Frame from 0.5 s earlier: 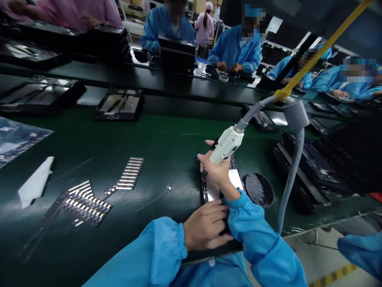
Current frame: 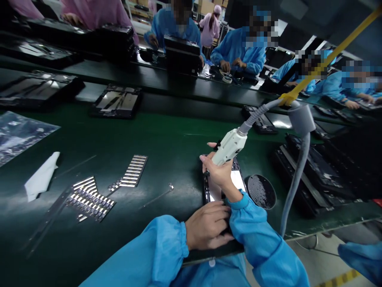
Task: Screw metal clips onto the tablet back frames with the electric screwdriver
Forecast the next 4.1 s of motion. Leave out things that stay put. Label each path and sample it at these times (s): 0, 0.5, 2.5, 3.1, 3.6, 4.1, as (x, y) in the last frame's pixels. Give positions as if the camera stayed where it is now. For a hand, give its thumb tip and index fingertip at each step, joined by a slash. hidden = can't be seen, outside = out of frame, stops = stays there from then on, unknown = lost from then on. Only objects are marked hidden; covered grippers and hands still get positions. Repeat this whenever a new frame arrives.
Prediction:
white electric screwdriver: (230, 147) (250, 148) (287, 154) (290, 162) (288, 164) (322, 170)
black and silver tablet back frame: (222, 190) (218, 187) (214, 113) stops
black and silver tablet back frame: (118, 101) (118, 101) hidden (207, 193) (213, 193) (219, 198)
left hand: (235, 239)/(229, 230) (227, 226)/(231, 217) unknown
right hand: (202, 156)/(206, 147) (213, 153)/(220, 142) (269, 164)/(270, 154) (271, 163)/(272, 157) (268, 163)/(270, 157) (275, 165)/(284, 156)

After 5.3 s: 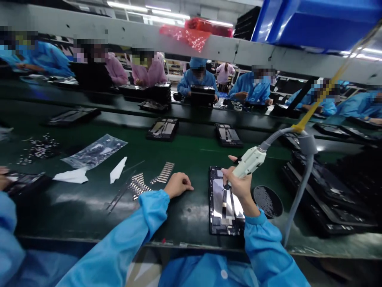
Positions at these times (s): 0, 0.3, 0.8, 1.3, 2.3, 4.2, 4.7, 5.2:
white electric screwdriver: (249, 163) (246, 161) (240, 159) (232, 158) (223, 165) (286, 174) (280, 174) (294, 173)
strip of metal clips: (165, 172) (165, 172) (165, 172) (165, 172) (165, 172) (165, 186) stops
small metal clip: (193, 188) (196, 186) (213, 182) (214, 182) hidden hidden hidden hidden
left hand: (193, 186)/(190, 186) (197, 185)/(195, 185) (212, 183)/(213, 185) (211, 183)/(212, 185) (204, 200)/(200, 188) (182, 173)/(175, 175) unknown
right hand: (223, 169)/(230, 155) (222, 168)/(228, 156) (216, 165)/(222, 153) (208, 166)/(215, 154) (204, 171)/(208, 164) (266, 174)/(270, 173) (262, 174)/(265, 172) (264, 171)/(270, 164)

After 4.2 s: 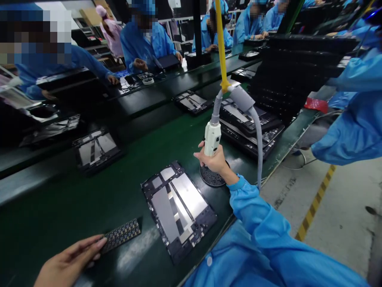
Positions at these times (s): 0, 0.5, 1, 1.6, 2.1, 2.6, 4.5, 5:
white electric screwdriver: (212, 139) (208, 141) (213, 137) (144, 171) (144, 176) (157, 161) (204, 136) (220, 139)
black and silver tablet back frame: (178, 209) (178, 209) (178, 209) (178, 209) (178, 209) (185, 209) (162, 118) (162, 118)
black and silver tablet back frame: (97, 150) (97, 150) (97, 150) (97, 150) (97, 150) (97, 150) hidden (169, 205)
right hand: (194, 153)/(200, 148) (192, 155)/(196, 149) (187, 156)/(191, 141) (125, 200)/(126, 181) (127, 202)/(130, 189) (128, 190)/(131, 173) (186, 157)/(189, 149) (201, 152)/(205, 145)

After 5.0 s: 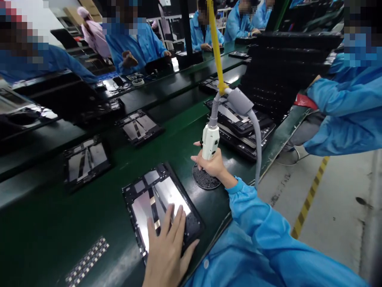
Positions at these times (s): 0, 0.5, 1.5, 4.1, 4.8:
white electric screwdriver: (210, 142) (206, 145) (110, 181) (206, 134) (122, 174)
black and silver tablet back frame: (161, 211) (166, 206) (167, 212) stops
left hand: (191, 236)/(188, 211) (159, 232)/(163, 219) (138, 212)/(138, 211) (136, 239)/(138, 235) (131, 235)/(139, 231)
right hand: (191, 156)/(195, 149) (188, 159)/(191, 149) (80, 224)/(89, 192) (189, 148)/(193, 140) (98, 209)/(103, 188)

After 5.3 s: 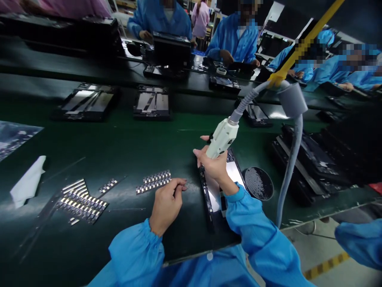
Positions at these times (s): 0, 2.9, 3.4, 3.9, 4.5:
white electric screwdriver: (221, 140) (305, 169) (286, 165) (289, 166) (260, 139)
black and silver tablet back frame: (152, 102) (205, 180) (222, 179) (222, 186) (222, 186)
left hand: (180, 184)/(186, 185) (227, 221)/(235, 203) (224, 203)/(243, 197) unknown
right hand: (194, 150)/(201, 140) (274, 166)/(279, 164) (263, 166)/(266, 162) (265, 167)/(269, 163) (219, 153)/(224, 140)

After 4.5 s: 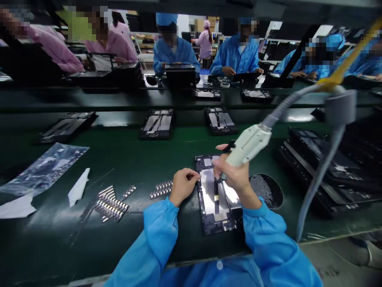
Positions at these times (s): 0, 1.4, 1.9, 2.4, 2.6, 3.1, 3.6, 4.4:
white electric screwdriver: (248, 146) (253, 149) (292, 168) (277, 167) (278, 167) (220, 145) (219, 145) (267, 152)
black and silver tablet back frame: (218, 194) (218, 194) (218, 194) (218, 194) (218, 194) (218, 194) (218, 194) (226, 176)
strip of metal clips: (161, 189) (168, 187) (170, 186) (174, 185) (173, 186) (171, 190) stops
left hand: (200, 176)/(198, 178) (165, 190)/(159, 186) unknown
right hand: (212, 160)/(218, 149) (220, 159)/(225, 148) (262, 169)/(268, 167) (255, 172)/(258, 168) (257, 171)/(260, 165) (201, 156)/(204, 149) (198, 156)/(202, 150) (229, 156)/(236, 149)

